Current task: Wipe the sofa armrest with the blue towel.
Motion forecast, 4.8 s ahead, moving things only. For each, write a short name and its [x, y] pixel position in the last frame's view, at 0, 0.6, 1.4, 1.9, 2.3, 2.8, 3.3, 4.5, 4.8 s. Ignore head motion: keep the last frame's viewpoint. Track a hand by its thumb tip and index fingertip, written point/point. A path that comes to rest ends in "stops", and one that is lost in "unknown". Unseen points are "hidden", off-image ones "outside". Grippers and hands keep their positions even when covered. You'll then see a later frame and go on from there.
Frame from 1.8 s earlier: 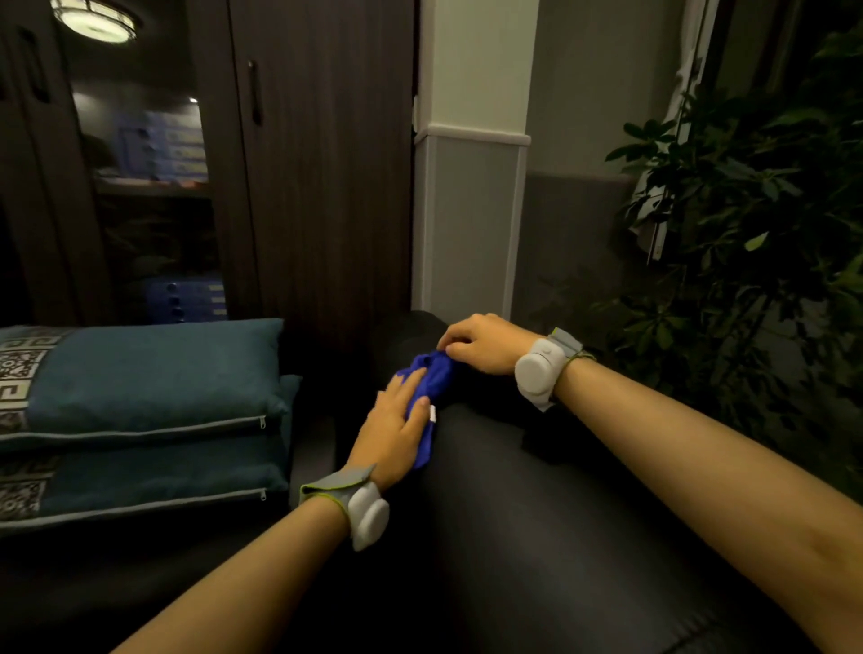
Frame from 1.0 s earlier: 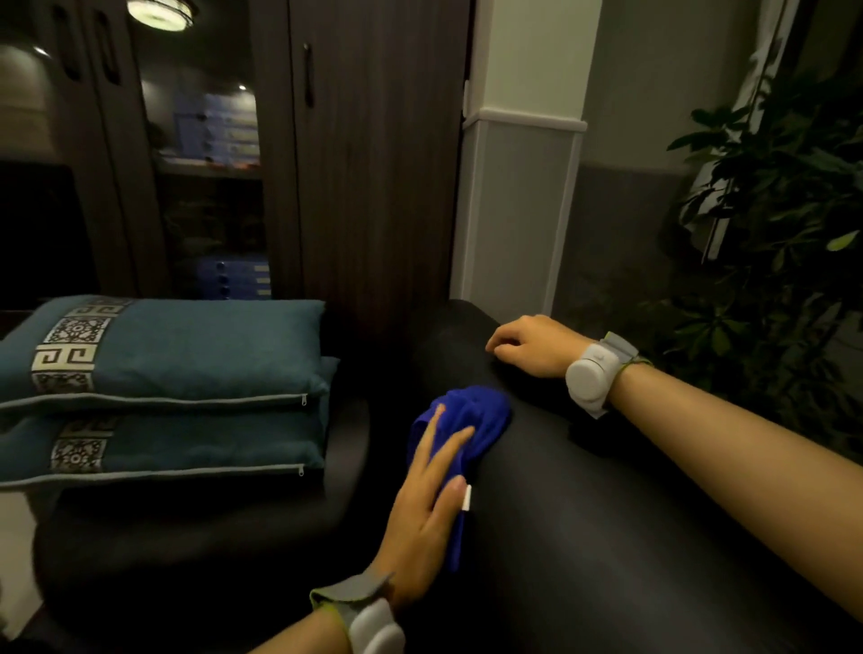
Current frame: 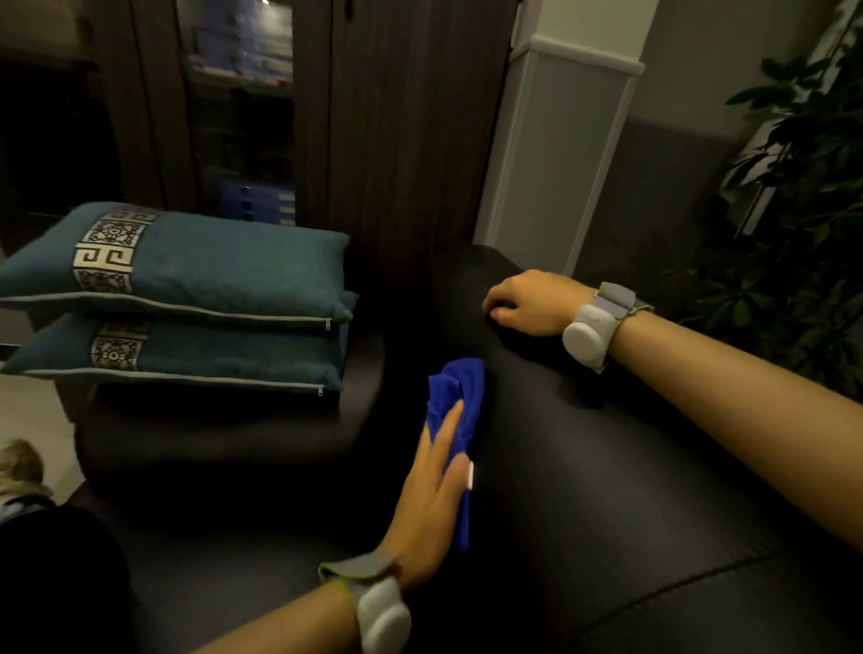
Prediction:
blue towel: [458, 415] [434, 439] [389, 498] [385, 496] [377, 543] [378, 543] [382, 616] [390, 582] [413, 492]
left hand: [468, 449]/[459, 398] [450, 473]/[433, 426] [404, 514]/[390, 481] [395, 516]/[383, 487] [390, 563]/[377, 528] [391, 558]/[384, 526] [403, 632]/[387, 588] [405, 595]/[399, 552] [422, 504]/[411, 459]
right hand: [493, 312]/[485, 312] [485, 325]/[482, 315] [420, 350]/[414, 343] [418, 361]/[409, 352] [382, 404]/[375, 398] [368, 418]/[367, 416] [378, 416]/[377, 408] [396, 422]/[395, 415] [464, 371]/[458, 368]

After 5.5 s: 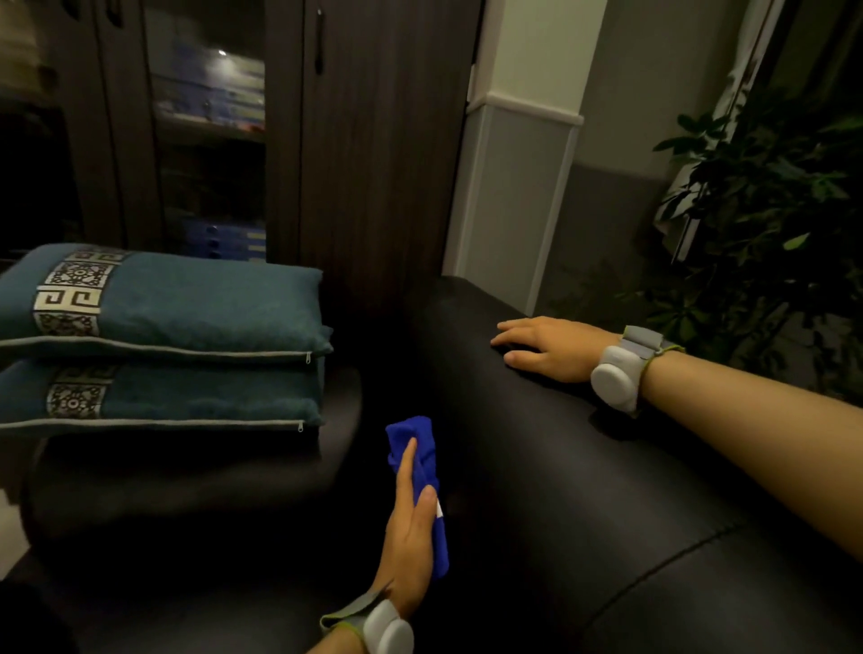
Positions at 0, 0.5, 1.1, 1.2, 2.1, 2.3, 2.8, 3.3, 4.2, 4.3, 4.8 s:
blue towel: [418, 472] [484, 362] [569, 343] [586, 353] [592, 369] [599, 369] [637, 392] [623, 382] [618, 383] [622, 386] [565, 373]
left hand: [437, 485]/[415, 438] [490, 372]/[501, 336] [571, 338]/[588, 336] [587, 354]/[604, 350] [590, 355]/[607, 351] [590, 357]/[618, 351] [640, 373]/[661, 372] [628, 378]/[649, 370] [626, 378]/[629, 364] [628, 388]/[635, 368] [571, 378]/[560, 349]
right hand: [502, 356]/[488, 340] [559, 317]/[549, 317] [631, 327]/[619, 334] [631, 334]/[621, 341] [644, 355]/[631, 357] [649, 347]/[637, 348] [671, 351]/[655, 360] [685, 357]/[662, 359] [670, 382]/[650, 386] [665, 381]/[644, 386] [653, 367]/[633, 369]

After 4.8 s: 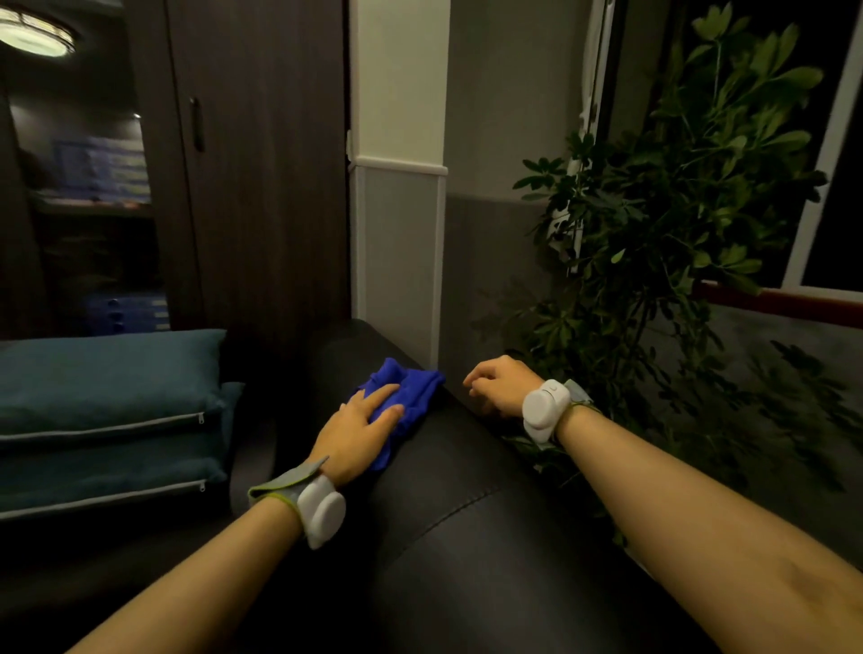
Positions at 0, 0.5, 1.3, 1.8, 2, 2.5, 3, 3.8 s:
blue towel: [399, 399] [382, 416] [337, 465] [312, 461] [300, 514] [302, 528] [305, 593] [296, 608]
left hand: [400, 403]/[397, 379] [383, 424]/[382, 393] [338, 473]/[326, 436] [312, 476]/[301, 455] [303, 526]/[302, 507] [307, 523]/[276, 488] [308, 587]/[286, 551] [291, 607]/[284, 589]
right hand: [476, 382]/[465, 385] [463, 382]/[453, 387] [377, 417]/[367, 411] [360, 438]/[348, 431] [359, 435]/[348, 431] [306, 445]/[305, 443] [268, 488]/[266, 485] [258, 494]/[255, 490]

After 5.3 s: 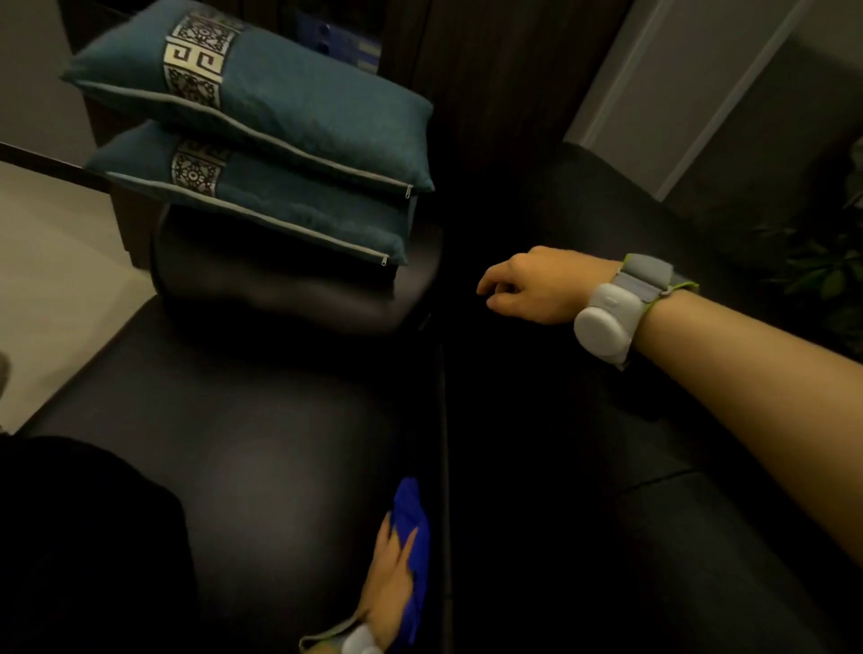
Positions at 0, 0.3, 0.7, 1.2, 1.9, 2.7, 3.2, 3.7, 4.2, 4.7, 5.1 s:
blue towel: [410, 545] [428, 501] [424, 530] [418, 564] [440, 566] [506, 493] [580, 447] [759, 408] outside outside outside
left hand: [418, 526]/[401, 496] [433, 493]/[410, 464] [427, 543]/[405, 505] [425, 579]/[400, 535] [458, 569]/[425, 520] [532, 478]/[490, 419] [610, 441]/[586, 381] [817, 433]/[821, 361] outside outside outside
right hand: [491, 300]/[479, 294] [482, 328]/[475, 322] [444, 469]/[425, 452] [487, 472]/[459, 447] [577, 442]/[535, 406] [714, 292]/[679, 298] [768, 328]/[728, 326] [858, 315]/[816, 310] outside/[855, 313] outside outside

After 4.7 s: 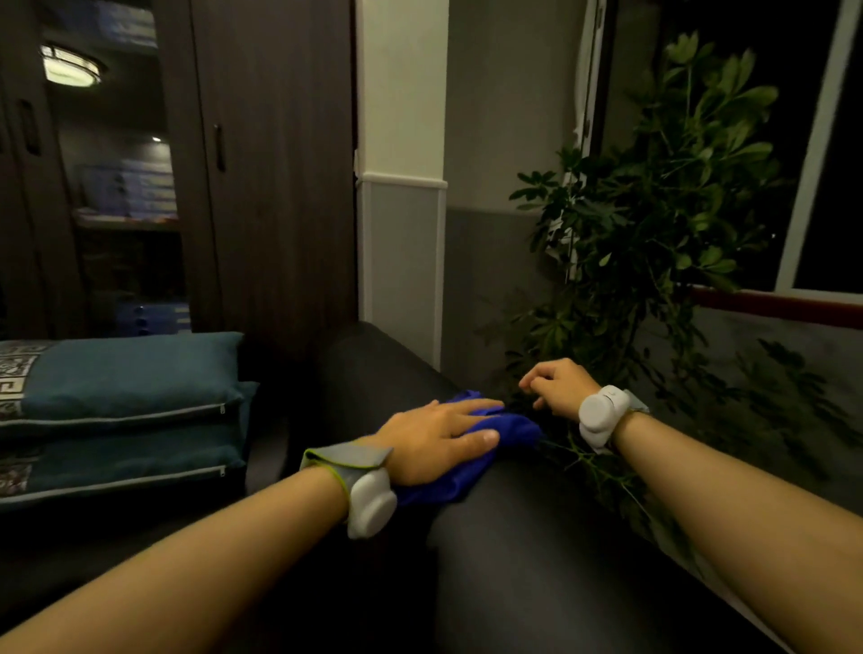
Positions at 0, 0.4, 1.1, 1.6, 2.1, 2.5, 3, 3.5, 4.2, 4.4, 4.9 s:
blue towel: [465, 442] [485, 446] [480, 441] [475, 464] [485, 489] [465, 480] [470, 504] [443, 522] [376, 626] [365, 603] [367, 653]
left hand: [494, 434]/[511, 417] [515, 434]/[533, 422] [515, 443]/[529, 423] [513, 468]/[526, 439] [514, 485]/[531, 453] [496, 479]/[510, 451] [500, 491]/[510, 460] [474, 512]/[478, 468] [392, 607]/[358, 538] [365, 583]/[338, 537] [363, 627]/[332, 572]
right hand: [535, 381]/[520, 389] [512, 387]/[499, 391] [525, 386]/[513, 388] [553, 395]/[540, 400] [537, 402]/[522, 406] [536, 395]/[523, 400] [527, 402]/[509, 401] [512, 388]/[491, 395] [423, 409]/[407, 418] [395, 416]/[378, 424] [360, 453]/[343, 458]

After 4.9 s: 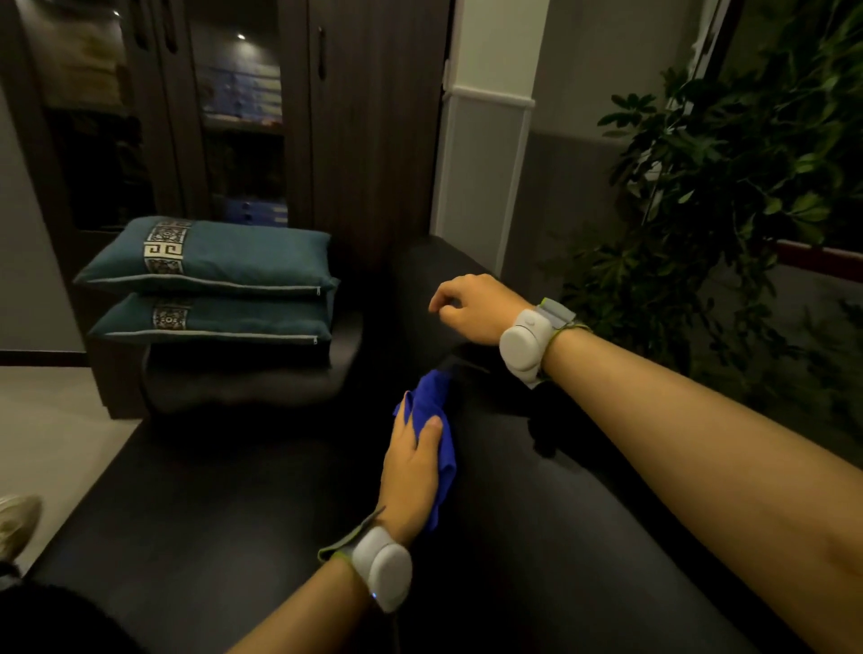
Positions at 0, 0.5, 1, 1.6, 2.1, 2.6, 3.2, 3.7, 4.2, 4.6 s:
blue towel: [433, 434] [401, 461] [400, 481] [389, 511] [395, 499] [377, 538] [379, 541] [382, 569] [374, 618] [375, 582]
left hand: [432, 416]/[412, 387] [406, 450]/[397, 433] [405, 469]/[395, 445] [392, 502]/[380, 477] [396, 483]/[377, 460] [380, 535]/[364, 518] [383, 532]/[366, 512] [389, 560]/[370, 529] [386, 609]/[361, 584] [383, 571]/[363, 556]
right hand: [442, 308]/[429, 312] [443, 313]/[431, 317] [431, 334]/[423, 338] [417, 350]/[407, 353] [338, 378]/[337, 381] [324, 418]/[324, 419] [331, 419]/[329, 420] [325, 430]/[324, 430] stops

